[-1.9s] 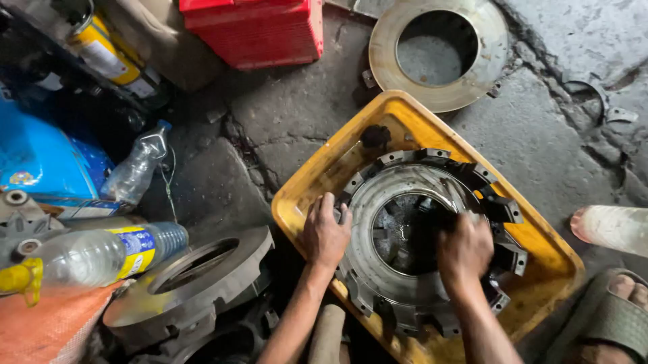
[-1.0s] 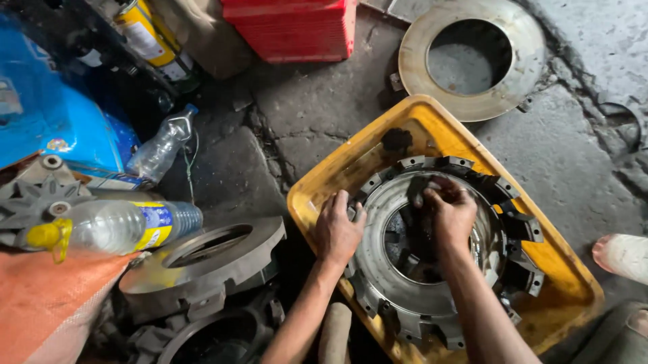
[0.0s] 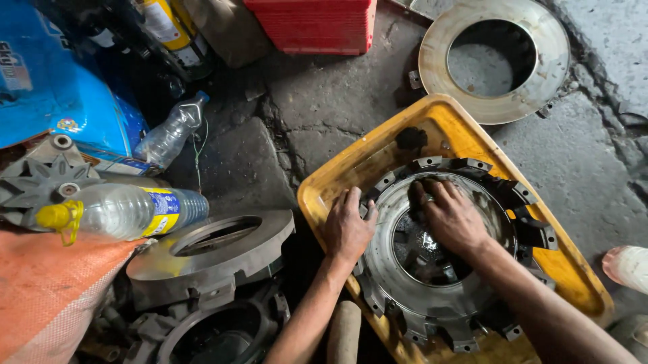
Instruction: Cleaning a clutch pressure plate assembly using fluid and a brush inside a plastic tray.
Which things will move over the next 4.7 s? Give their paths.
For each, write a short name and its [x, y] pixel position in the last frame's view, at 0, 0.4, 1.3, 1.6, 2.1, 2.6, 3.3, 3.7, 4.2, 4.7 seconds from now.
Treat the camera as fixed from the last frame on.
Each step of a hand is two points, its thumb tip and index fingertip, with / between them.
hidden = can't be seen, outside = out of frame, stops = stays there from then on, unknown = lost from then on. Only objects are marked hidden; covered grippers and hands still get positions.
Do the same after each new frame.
small dark piece of sandpaper: [420, 190] [415, 189] [392, 202] [385, 206] [432, 183] [428, 198] [430, 185] [411, 184] [403, 189] [412, 186]
right hand: [424, 208]/[416, 178] [414, 213]/[411, 187] [408, 233]/[402, 212] [400, 220]/[395, 204] [415, 247]/[405, 230] [435, 218]/[426, 209] [442, 198]/[443, 182] [414, 194]/[404, 183] [408, 206]/[397, 185] [418, 199]/[412, 183]

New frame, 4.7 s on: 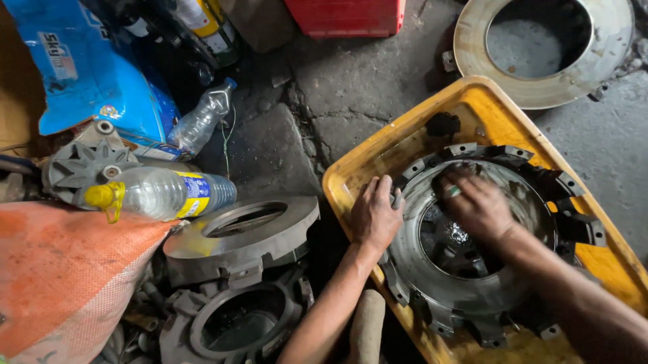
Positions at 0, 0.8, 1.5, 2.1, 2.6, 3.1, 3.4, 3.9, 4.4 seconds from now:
small dark piece of sandpaper: [442, 183] [421, 206] [410, 223] [413, 255] [430, 250] [429, 260] [419, 246] [424, 252] [432, 257]
left hand: [399, 190]/[389, 189] [402, 183]/[393, 179] [403, 187]/[393, 182] [399, 190]/[388, 189] [409, 198]/[390, 170] stops
right hand: [447, 198]/[442, 181] [432, 229]/[428, 208] [425, 258]/[410, 238] [435, 277]/[415, 267] [435, 247]/[430, 241] [428, 261]/[432, 255] [429, 253]/[426, 242] [424, 255]/[422, 246] [436, 268]/[423, 257]

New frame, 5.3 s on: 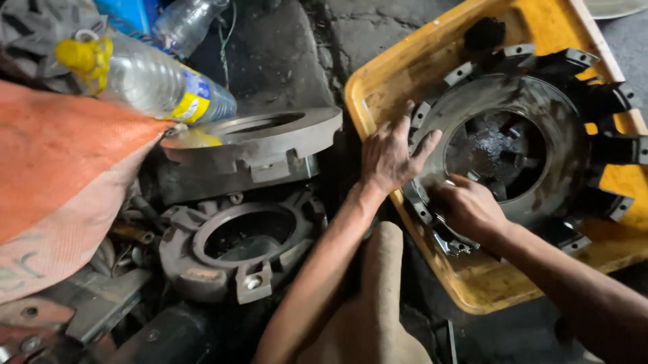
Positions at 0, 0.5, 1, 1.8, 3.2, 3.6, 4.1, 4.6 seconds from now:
small dark piece of sandpaper: [435, 198] hidden hidden [446, 215] [469, 216] [473, 216] [487, 202] [429, 198]
left hand: [437, 134]/[407, 100] [437, 128]/[411, 86] [433, 130]/[413, 87] [428, 133]/[415, 95] [422, 123]/[414, 90] [415, 120]/[414, 88] [416, 117]/[411, 87] [416, 115]/[405, 83]
right hand: [433, 204]/[428, 194] [419, 189]/[416, 179] [423, 181]/[415, 173] [459, 227]/[438, 215] [484, 224]/[484, 226] [477, 224]/[470, 219] [515, 223]/[491, 215] [425, 186]/[427, 177]

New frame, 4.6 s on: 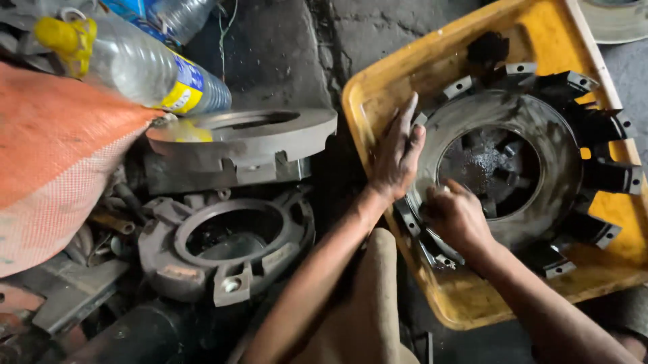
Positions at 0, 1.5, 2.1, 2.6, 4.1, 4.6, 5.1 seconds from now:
small dark piece of sandpaper: [427, 210] [467, 114] [433, 160] [529, 171] hidden [532, 206] [559, 211]
clear spray bottle with yellow and blue trigger: outside outside outside outside [493, 183] [389, 272] [389, 273]
left hand: [421, 128]/[412, 94] [416, 129]/[417, 103] [418, 129]/[421, 104] [615, 114]/[638, 52] unknown
right hand: [424, 198]/[427, 190] [457, 138]/[465, 127] [454, 150]/[461, 135] [541, 165]/[547, 169] [522, 209]/[523, 208] [549, 200]/[546, 204] [578, 205]/[577, 210]

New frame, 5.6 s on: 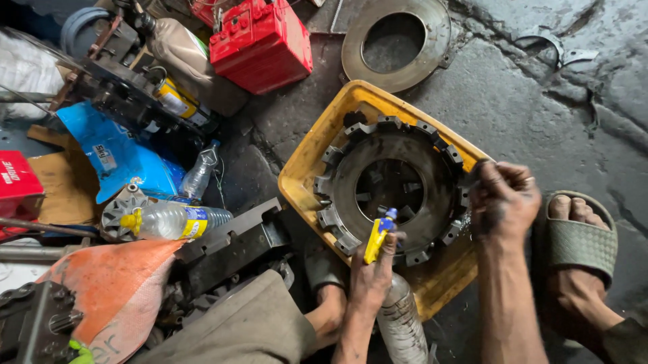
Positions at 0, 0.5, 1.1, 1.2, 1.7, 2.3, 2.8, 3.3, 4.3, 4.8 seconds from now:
small dark piece of sandpaper: [474, 174] [511, 173] [517, 168] [517, 167] [518, 168] [517, 169] [514, 170] [512, 172] [516, 173] [523, 176]
clear spray bottle with yellow and blue trigger: [395, 303] [418, 302] [422, 302] [424, 302] [421, 297] [426, 275] [425, 270] [416, 271] [396, 302] [401, 317]
left hand: [393, 236]/[397, 236] [435, 235]/[423, 236] [440, 230]/[426, 238] [438, 228]/[425, 234] [434, 223]/[420, 226] [404, 192]/[408, 205] [386, 192]/[398, 204] [359, 191]/[370, 198] [337, 217]/[352, 243] [345, 241]/[358, 261]
right hand: [489, 164]/[499, 169] [527, 163]/[540, 170] [533, 160]/[546, 168] [534, 158]/[546, 167] [534, 159]/[546, 167] [533, 161]/[546, 168] [530, 161]/[542, 170] [528, 164]/[540, 171] [533, 165]/[545, 173] [540, 168]/[553, 175]

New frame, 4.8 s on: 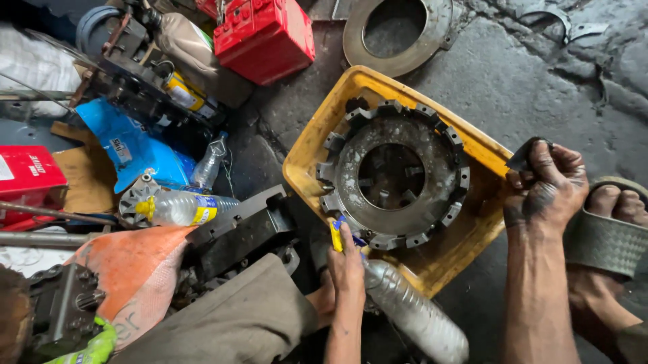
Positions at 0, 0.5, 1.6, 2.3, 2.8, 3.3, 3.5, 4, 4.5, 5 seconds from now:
small dark piece of sandpaper: [522, 154] [522, 153] [531, 152] [533, 155] [532, 152] [533, 150] [535, 155] [523, 158] [580, 153] outside
clear spray bottle with yellow and blue trigger: [400, 299] [408, 310] [432, 321] [432, 313] [431, 307] [435, 297] [436, 311] [419, 237] [460, 175] [541, 54]
left hand: [344, 227]/[359, 246] [352, 237]/[367, 246] [402, 262]/[408, 267] [415, 251]/[418, 256] [418, 236]/[420, 239] [426, 236]/[420, 237] [430, 235]/[425, 239] [471, 209]/[467, 209] unknown
right hand: [541, 144]/[554, 151] [542, 144]/[555, 149] [551, 144]/[566, 150] [553, 145]/[567, 149] [553, 144]/[564, 150] [558, 143]/[570, 147] [562, 147]/[572, 151] [550, 147]/[553, 157] outside outside

